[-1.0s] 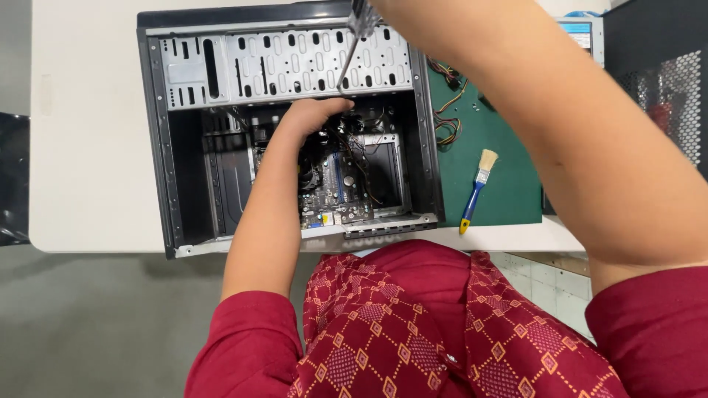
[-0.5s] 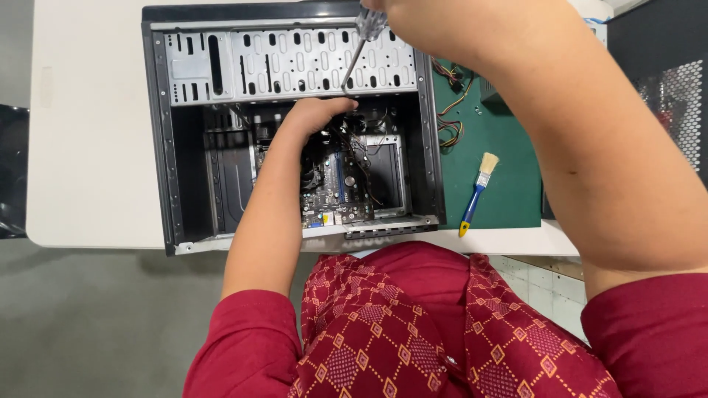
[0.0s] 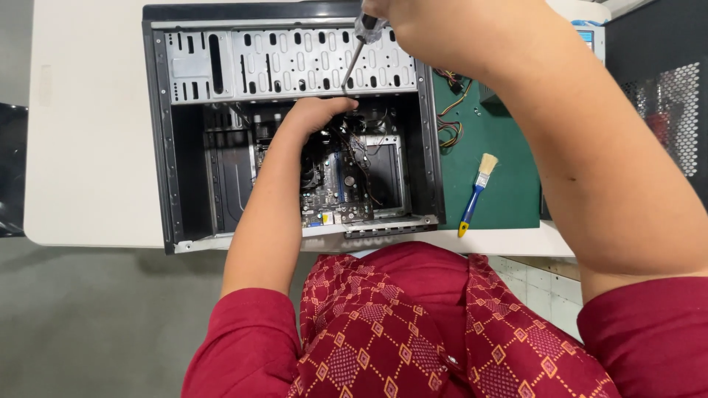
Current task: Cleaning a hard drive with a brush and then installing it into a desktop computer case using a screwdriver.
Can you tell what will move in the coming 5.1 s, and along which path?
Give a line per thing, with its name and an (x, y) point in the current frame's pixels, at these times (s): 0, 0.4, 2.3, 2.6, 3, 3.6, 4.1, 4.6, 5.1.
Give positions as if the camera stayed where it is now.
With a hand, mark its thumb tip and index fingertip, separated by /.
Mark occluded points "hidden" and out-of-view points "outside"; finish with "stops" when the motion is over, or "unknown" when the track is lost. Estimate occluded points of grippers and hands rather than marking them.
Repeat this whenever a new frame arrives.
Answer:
long screwdriver with clear and black handle: (364, 36) (362, 34) hidden hidden hidden (515, 78) (476, 198) (469, 162) (469, 162)
paintbrush with blue and yellow handle: (478, 192) (478, 192) (478, 192) (478, 192) (478, 192) (478, 192) (478, 192) (478, 191) (468, 176)
left hand: (357, 105)/(334, 109) (356, 105)/(335, 110) (355, 106)/(333, 112) (355, 106)/(333, 112) (356, 106)/(335, 110) (360, 105)/(328, 108) (358, 107)/(323, 107) (398, 182)/(371, 169) (437, 219)/(408, 228)
right hand: (422, 12)/(402, 29) (385, 13)/(416, 27) unknown

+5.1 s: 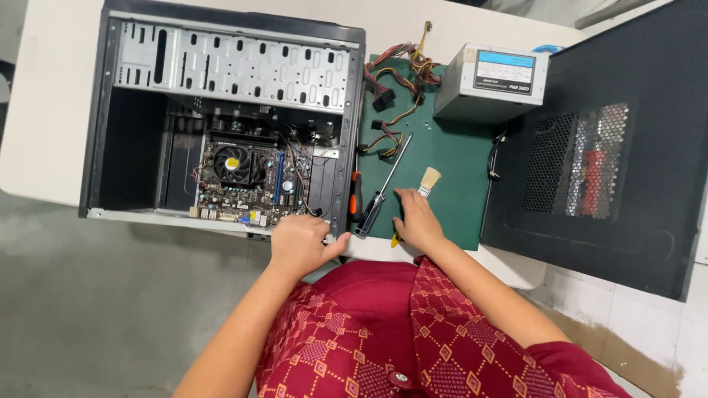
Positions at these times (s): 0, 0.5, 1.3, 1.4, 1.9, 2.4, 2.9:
paintbrush with blue and yellow handle: (415, 203) (420, 199) (396, 180) (392, 215) (420, 187) (426, 200) (426, 200)
left hand: (347, 239)/(321, 241) (348, 237)/(324, 237) (345, 234)/(322, 236) (345, 234)/(322, 235) (343, 200)/(318, 213) (311, 164)/(291, 163) (318, 164)/(312, 159)
right hand: (396, 218)/(396, 190) (406, 213)/(416, 197) (409, 205)/(399, 191) (411, 219)/(397, 206) (434, 208)/(423, 185) (440, 219)/(431, 201) (437, 219)/(429, 203)

